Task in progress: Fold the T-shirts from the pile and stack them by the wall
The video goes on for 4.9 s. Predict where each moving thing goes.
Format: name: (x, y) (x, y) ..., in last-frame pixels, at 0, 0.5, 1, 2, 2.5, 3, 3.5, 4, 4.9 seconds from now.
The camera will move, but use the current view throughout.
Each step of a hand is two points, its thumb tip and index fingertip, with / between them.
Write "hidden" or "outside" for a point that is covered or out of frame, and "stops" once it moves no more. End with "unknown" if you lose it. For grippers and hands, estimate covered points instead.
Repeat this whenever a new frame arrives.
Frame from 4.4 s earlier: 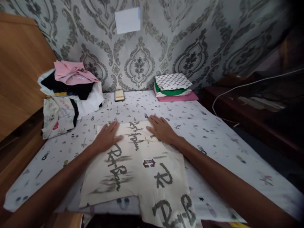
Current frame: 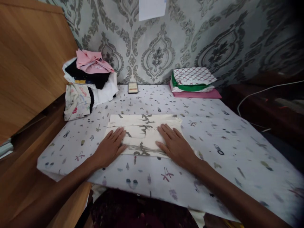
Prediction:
cream T-shirt with gray lettering: (145, 134) (144, 135) (145, 137) (145, 134) (155, 133) (160, 137) (157, 135) stops
left hand: (126, 146)/(127, 132) (125, 132)/(123, 120) (128, 130)/(124, 116) (114, 117)/(111, 116) (140, 106)/(138, 104) (148, 117)/(147, 116) (148, 114)/(147, 116) (146, 113)/(145, 115) (142, 115)/(143, 115)
right hand: (157, 143)/(156, 127) (158, 131)/(159, 119) (161, 121)/(166, 113) (110, 152)/(107, 150) (137, 152)/(138, 150) (150, 147)/(154, 150) (153, 153)/(149, 143) (148, 137)/(154, 145) (154, 144)/(151, 138)

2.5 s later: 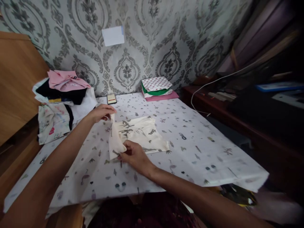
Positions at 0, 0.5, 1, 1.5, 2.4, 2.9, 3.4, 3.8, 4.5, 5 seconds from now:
left hand: (117, 114)/(116, 113) (127, 123)/(127, 122) (127, 120)/(126, 121) (125, 119)/(125, 121) (122, 122)/(123, 121) (127, 136)/(128, 130) (119, 125)/(121, 121) (117, 120)/(118, 120) (140, 147)/(136, 133) (124, 139)/(128, 133)
right hand: (120, 155)/(121, 152) (131, 147)/(135, 149) (135, 152)/(130, 145) (129, 139)/(134, 145) (135, 145)/(132, 140) (130, 121)/(131, 121) (130, 120)/(129, 120) (131, 120)/(129, 117) (120, 127)/(119, 127) (123, 127)/(120, 125)

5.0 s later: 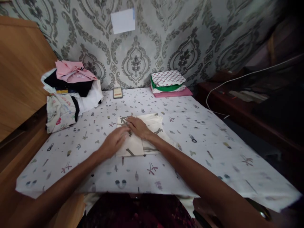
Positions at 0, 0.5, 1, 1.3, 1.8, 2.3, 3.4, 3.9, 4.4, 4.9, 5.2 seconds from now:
cream T-shirt with gray lettering: (140, 136) (141, 136) (151, 136) (171, 139) (168, 133) (162, 134) (160, 137) (162, 136) (160, 136) stops
left hand: (128, 136)/(132, 130) (117, 124)/(115, 120) (137, 125)/(134, 120) (160, 122)/(158, 118) (167, 141)/(160, 125) (177, 163)/(170, 137) (182, 183)/(179, 157) (180, 173)/(179, 157) (158, 130)/(154, 121) (146, 125)/(140, 121) (146, 132)/(141, 126)
right hand: (127, 123)/(124, 120) (132, 118)/(128, 116) (154, 114)/(146, 116) (165, 118)/(156, 119) (167, 126)/(163, 115) (141, 120)/(136, 117) (141, 118)/(137, 115) (145, 116)/(140, 112) (152, 114)/(148, 112) (152, 114)/(151, 113) (151, 114)/(150, 114)

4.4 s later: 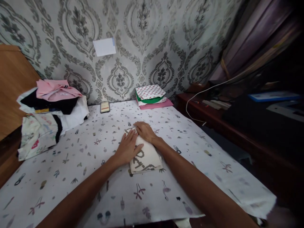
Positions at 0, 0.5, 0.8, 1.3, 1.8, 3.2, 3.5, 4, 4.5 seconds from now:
cream T-shirt with gray lettering: (143, 152) (143, 152) (142, 150) (138, 149) (129, 150) (149, 90) (150, 93) (149, 92) (151, 91)
left hand: (143, 145)/(139, 135) (130, 141)/(125, 136) (130, 149)/(126, 143) (135, 144)/(131, 133) (124, 143)/(120, 142) (140, 89)/(138, 86) (150, 92)/(149, 88) (151, 95)/(149, 90) (134, 140)/(139, 132)
right hand: (137, 128)/(133, 126) (137, 128)/(136, 127) (137, 128)/(136, 128) (138, 130)/(138, 130) (139, 131)/(141, 132) (162, 87)/(162, 86) (152, 90)/(152, 87) (152, 91)/(152, 87) (137, 120)/(133, 117)

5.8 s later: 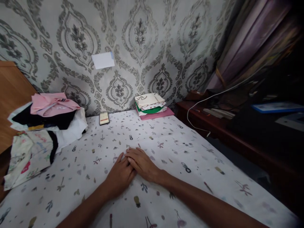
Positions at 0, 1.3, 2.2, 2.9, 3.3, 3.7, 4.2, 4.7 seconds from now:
white T-shirt with colorful doodles: (29, 155) (29, 155) (104, 167) (125, 172) (111, 164) (118, 167) (115, 168) (122, 193)
left hand: (136, 170)/(140, 162) (64, 146)/(67, 142) (118, 181)/(120, 179) (91, 171)/(94, 170) (52, 179)/(52, 176) (81, 174)/(83, 169) (71, 182)/(75, 175) (76, 174)/(77, 172)
right hand: (130, 158)/(123, 156) (128, 158)/(126, 153) (130, 151)/(125, 150) (134, 168)/(127, 158) (147, 144)/(147, 141) (136, 155)/(134, 146) (146, 181)/(143, 170) (146, 184)/(144, 183)

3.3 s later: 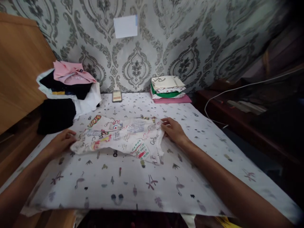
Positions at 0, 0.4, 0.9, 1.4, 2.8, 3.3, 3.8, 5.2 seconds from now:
white T-shirt with colorful doodles: (121, 136) (127, 139) (125, 139) (129, 160) (128, 145) (124, 155) (126, 156) (129, 144)
left hand: (75, 135)/(75, 134) (98, 136)/(100, 133) (91, 139)/(93, 136) (95, 135)/(95, 134) (96, 145)/(99, 144) (68, 169)/(77, 170) (100, 147)/(98, 150) (106, 113)/(107, 106)
right hand: (160, 123)/(160, 120) (147, 131)/(147, 123) (163, 143)/(159, 137) (157, 151)/(155, 150) (157, 181)/(154, 173) (167, 209)/(157, 217) (167, 141)/(169, 141) (144, 98)/(142, 92)

